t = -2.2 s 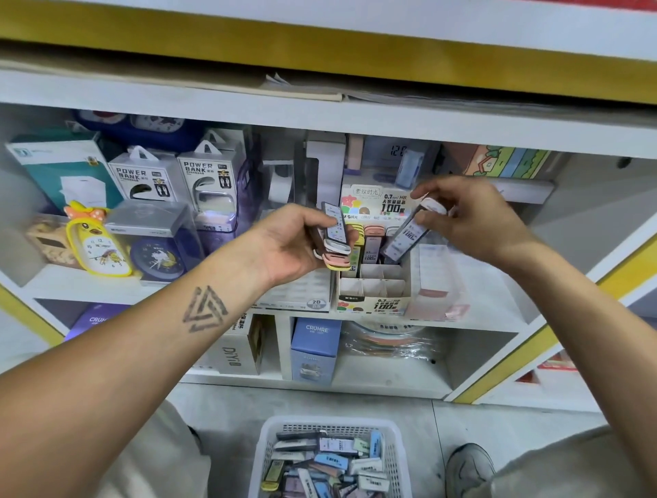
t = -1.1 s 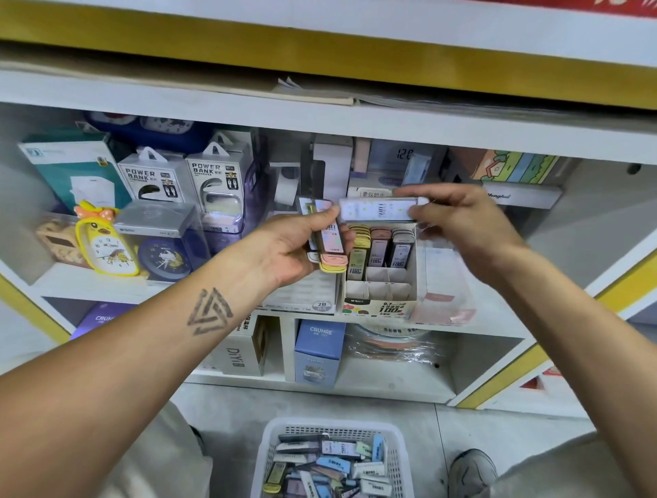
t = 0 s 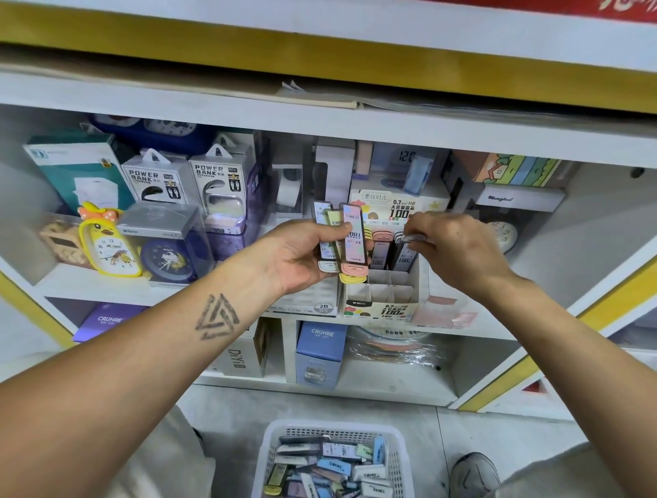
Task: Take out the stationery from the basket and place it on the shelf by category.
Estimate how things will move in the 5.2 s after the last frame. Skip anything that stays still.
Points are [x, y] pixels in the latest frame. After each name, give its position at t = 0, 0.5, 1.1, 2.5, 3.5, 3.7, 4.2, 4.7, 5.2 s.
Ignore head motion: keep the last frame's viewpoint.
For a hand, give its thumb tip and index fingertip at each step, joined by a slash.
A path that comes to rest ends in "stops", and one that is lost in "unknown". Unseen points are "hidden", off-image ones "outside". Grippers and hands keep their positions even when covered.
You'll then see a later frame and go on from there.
pink-capped pencil lead case: [354, 238] [354, 223] [392, 242] hidden hidden [381, 251] stops
yellow-capped pencil lead case: [340, 241] [341, 244] [337, 239] [374, 250] [360, 263] stops
white-capped pencil lead case: [325, 237] [318, 233] [311, 232] [317, 228] [406, 226] [414, 240] [404, 261] [407, 256] [407, 256]
left hand: [349, 237]/[356, 230] [347, 229]/[351, 222] [330, 229]/[337, 225] [319, 229]/[316, 219] [347, 247]/[353, 227] [356, 271]/[369, 226] [353, 280]/[369, 234] [319, 382]/[326, 381] [283, 493]/[284, 478]
right hand: [412, 239]/[413, 236] [373, 245]/[373, 227] [399, 229]/[400, 218] [385, 230]/[382, 218] [424, 205]/[421, 188] [423, 221]/[424, 211] [411, 240]/[407, 234] [355, 372]/[352, 379] [365, 490]/[358, 470]

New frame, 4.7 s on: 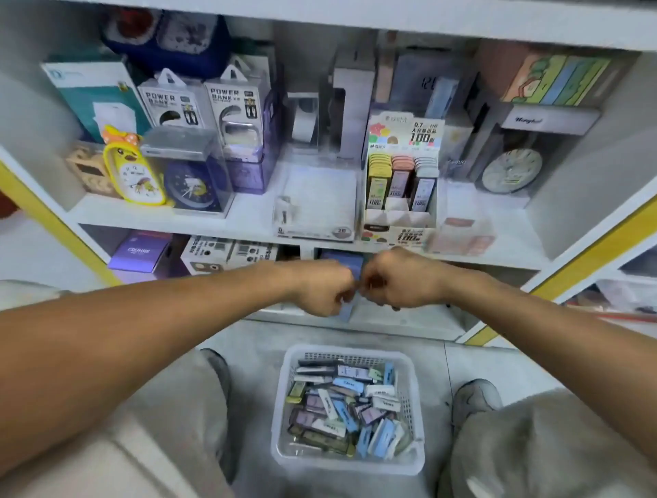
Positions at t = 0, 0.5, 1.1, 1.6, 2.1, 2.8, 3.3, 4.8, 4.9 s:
small peach lead refill tube: hidden hidden hidden hidden hidden hidden [347, 379] [277, 352] [277, 352]
left hand: [337, 300]/[343, 302] [302, 402]/[303, 392] [307, 406]/[325, 381] [312, 416]/[333, 377] [321, 413]/[327, 375] [325, 412]/[333, 378] [322, 410]/[324, 392] [329, 395]/[331, 382] [323, 392]/[323, 380]
right hand: [371, 290]/[368, 297] [376, 404]/[370, 389] [381, 421]/[370, 391] [365, 417]/[355, 396] [362, 416]/[359, 403] [359, 403]/[361, 395] [361, 380]/[366, 379] [322, 372]/[327, 369] [325, 347]/[327, 355]

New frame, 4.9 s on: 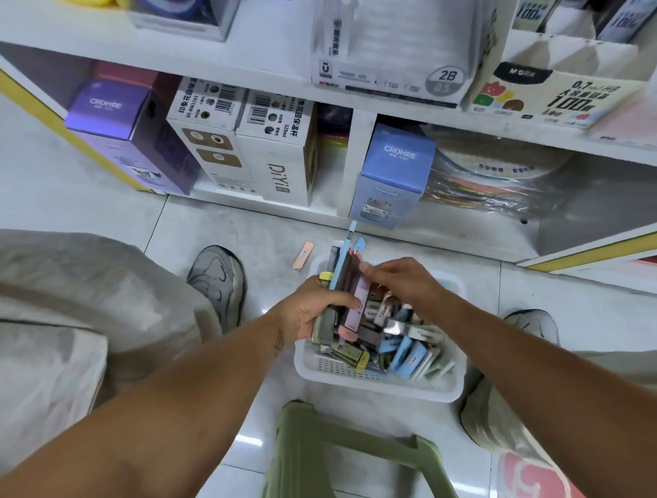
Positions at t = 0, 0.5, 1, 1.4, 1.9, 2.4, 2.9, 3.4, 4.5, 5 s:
blue mechanical pencil: [342, 257] [266, 230] [241, 239] [232, 241] [243, 238] [320, 218] [543, 117] outside outside outside
pink-capped pencil lead case: [356, 306] [297, 280] [269, 286] [263, 286] [272, 287] [327, 293] [463, 265] outside outside outside
pink-capped pencil lead case: hidden [286, 246] [256, 254] [248, 256] [259, 253] [333, 237] [521, 167] outside outside outside
yellow-capped pencil lead case: [322, 311] [263, 287] [237, 294] [231, 296] [238, 294] [280, 283] [384, 230] outside outside outside
small peach lead refill tube: [303, 256] [303, 256] [303, 256] [291, 265] [312, 299] [348, 359] hidden hidden hidden hidden
small blue lead refill tube: [358, 246] [353, 251] [329, 252] [297, 261] [304, 260] hidden hidden hidden hidden hidden
left hand: [361, 314]/[360, 297] [295, 285]/[298, 268] [268, 292]/[270, 276] [262, 291]/[265, 276] [270, 291]/[274, 276] [329, 295]/[343, 273] [468, 267]/[501, 230] outside outside outside
right hand: [366, 260]/[367, 268] [357, 264]/[359, 269] [336, 265]/[340, 249] [308, 262]/[303, 258] [317, 267]/[315, 262] [396, 269]/[387, 270] [585, 19]/[612, 74] unknown

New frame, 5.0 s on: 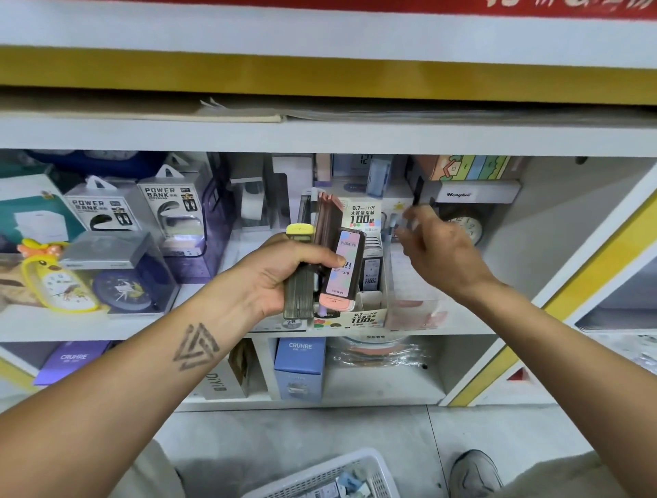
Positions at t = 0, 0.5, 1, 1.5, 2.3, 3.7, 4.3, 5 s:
pink-capped pencil lead case: [344, 268] [353, 273] [342, 255] [362, 258] [342, 267] hidden hidden hidden
white-capped pencil lead case: hidden hidden [326, 269] [291, 257] [312, 259] [371, 275] stops
pink-capped pencil lead case: [328, 223] [335, 230] [301, 221] [259, 218] [279, 216] [331, 239] [358, 243] [342, 272]
pink-capped pencil lead case: hidden hidden [291, 222] [249, 219] [268, 217] [318, 237] [306, 254] [284, 249]
gray mechanical pencil: hidden hidden hidden hidden hidden hidden [293, 228] [278, 240]
purple mechanical pencil: hidden hidden hidden hidden hidden [324, 310] [307, 305] [287, 299]
yellow-capped pencil lead case: [299, 272] [309, 280] [284, 273] [246, 271] [263, 271] [295, 289] [278, 286] [265, 284]
bunch of dark pencil lead cases: [305, 211] [309, 215] [274, 206] [232, 207] [254, 206] [304, 219] [281, 222] [262, 218]
left hand: [344, 277]/[349, 257] [355, 282]/[357, 263] [323, 264]/[322, 251] [287, 265]/[284, 252] [303, 268]/[299, 256] [344, 280]/[351, 265] [322, 278]/[323, 263] [312, 264]/[309, 256]
right hand: [393, 232]/[399, 232] [379, 246]/[393, 260] [345, 273]/[335, 254] [368, 252]/[364, 237] [343, 242]/[335, 234] [361, 224]/[358, 223] [378, 215]/[369, 204] [348, 257]/[346, 253]

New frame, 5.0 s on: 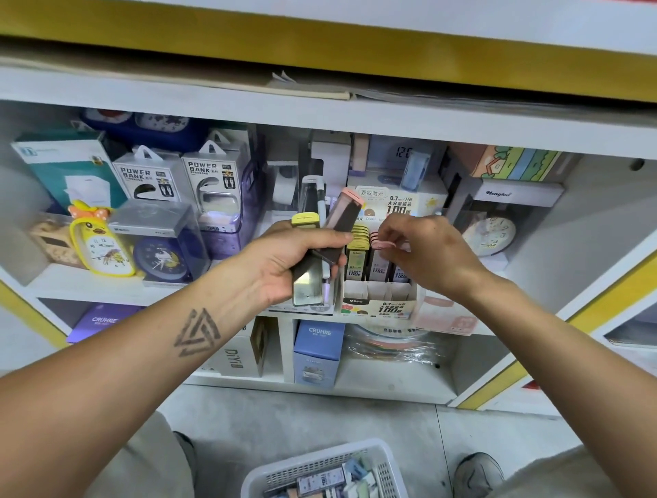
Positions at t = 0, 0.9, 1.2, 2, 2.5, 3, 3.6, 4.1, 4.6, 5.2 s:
pink-capped pencil lead case: [334, 228] [382, 254] [388, 253] [378, 256] stops
gray mechanical pencil: [322, 221] [339, 247] [335, 241] [355, 249] [456, 224] [444, 237] [441, 235] stops
purple mechanical pencil: [326, 279] hidden hidden [330, 261] [375, 261] [393, 263] [395, 271] [343, 236] [373, 220] [472, 218]
yellow-capped pencil lead case: [306, 262] [318, 271] [316, 266] [310, 273] [346, 271] [364, 274] [367, 278] [322, 255] [265, 246] [356, 266]
bunch of dark pencil lead cases: [309, 197] [324, 211] [320, 205] [326, 208] [363, 207] [381, 209] [386, 212] [306, 186] [255, 186] [363, 202]
left hand: [354, 246]/[350, 239] [360, 235]/[352, 245] [355, 231]/[349, 238] [354, 241]/[343, 249] [391, 254]/[390, 253] [407, 255]/[406, 254] [407, 260]/[413, 257] [351, 231]/[348, 228] [294, 227]/[284, 222] [396, 254]/[401, 246]
right hand: [384, 246]/[382, 242] [399, 233]/[405, 222] [396, 231]/[393, 229] [384, 206]/[381, 206] [473, 202]/[481, 194] [460, 220]/[464, 223] [415, 222]/[414, 223] [341, 277]/[358, 261] [389, 208]/[384, 198] [488, 200]/[494, 194]

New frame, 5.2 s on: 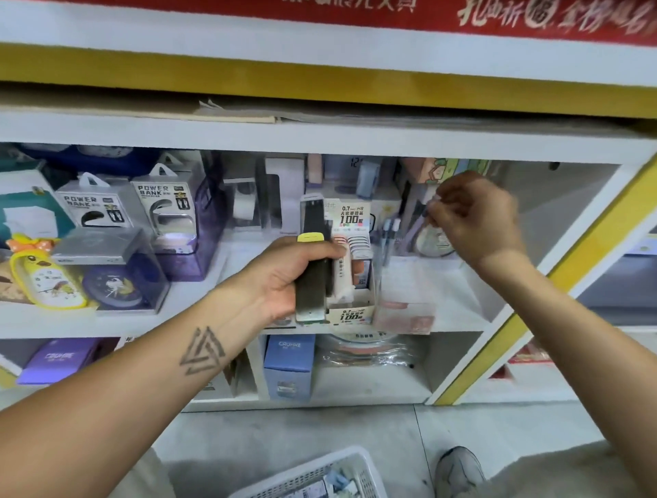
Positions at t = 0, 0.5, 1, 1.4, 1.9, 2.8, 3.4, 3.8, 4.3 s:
purple mechanical pencil: [419, 223] [408, 241] [410, 237] [402, 243] [400, 241] stops
small white lead refill tube: [343, 269] [356, 268] [354, 269] [356, 273] [323, 235] [245, 280] [220, 300] [209, 307] hidden
yellow-capped pencil lead case: [311, 278] [326, 282] [324, 282] [322, 281] [276, 261] [176, 270] [168, 278] [186, 284] [274, 268]
bunch of dark pencil lead cases: [313, 216] [325, 220] [324, 219] [322, 217] [257, 199] [164, 219] [145, 230] [161, 232] [255, 227]
left hand: [348, 263]/[354, 255] [361, 266]/[363, 255] [359, 264]/[360, 253] [358, 260]/[358, 250] [303, 232]/[300, 229] [193, 247]/[192, 243] [182, 252]/[188, 251] [210, 254]/[208, 254] [281, 221]/[286, 245]
right hand: [432, 206]/[436, 200] [416, 227]/[421, 228] [416, 225]/[420, 228] [412, 226]/[407, 222] [339, 253]/[329, 241] [254, 269]/[251, 260] [229, 284]/[217, 280] [217, 256]/[212, 251] [294, 246]/[289, 227]

